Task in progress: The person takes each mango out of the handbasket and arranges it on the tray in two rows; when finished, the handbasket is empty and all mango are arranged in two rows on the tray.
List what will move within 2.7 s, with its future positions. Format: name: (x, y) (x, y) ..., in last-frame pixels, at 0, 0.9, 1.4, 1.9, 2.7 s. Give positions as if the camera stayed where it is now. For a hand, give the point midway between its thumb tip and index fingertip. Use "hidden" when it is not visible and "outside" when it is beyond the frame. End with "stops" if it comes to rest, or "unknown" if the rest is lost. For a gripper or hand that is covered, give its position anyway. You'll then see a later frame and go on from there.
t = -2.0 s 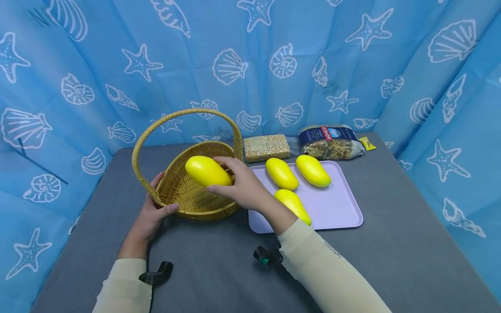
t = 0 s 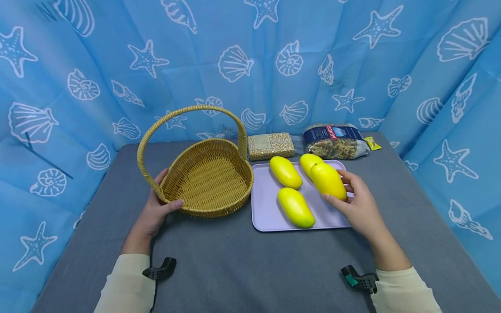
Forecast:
yellow mango: (328, 182) (327, 197) stops
right hand: (336, 182) (334, 199) (334, 199) (336, 198) (337, 186)

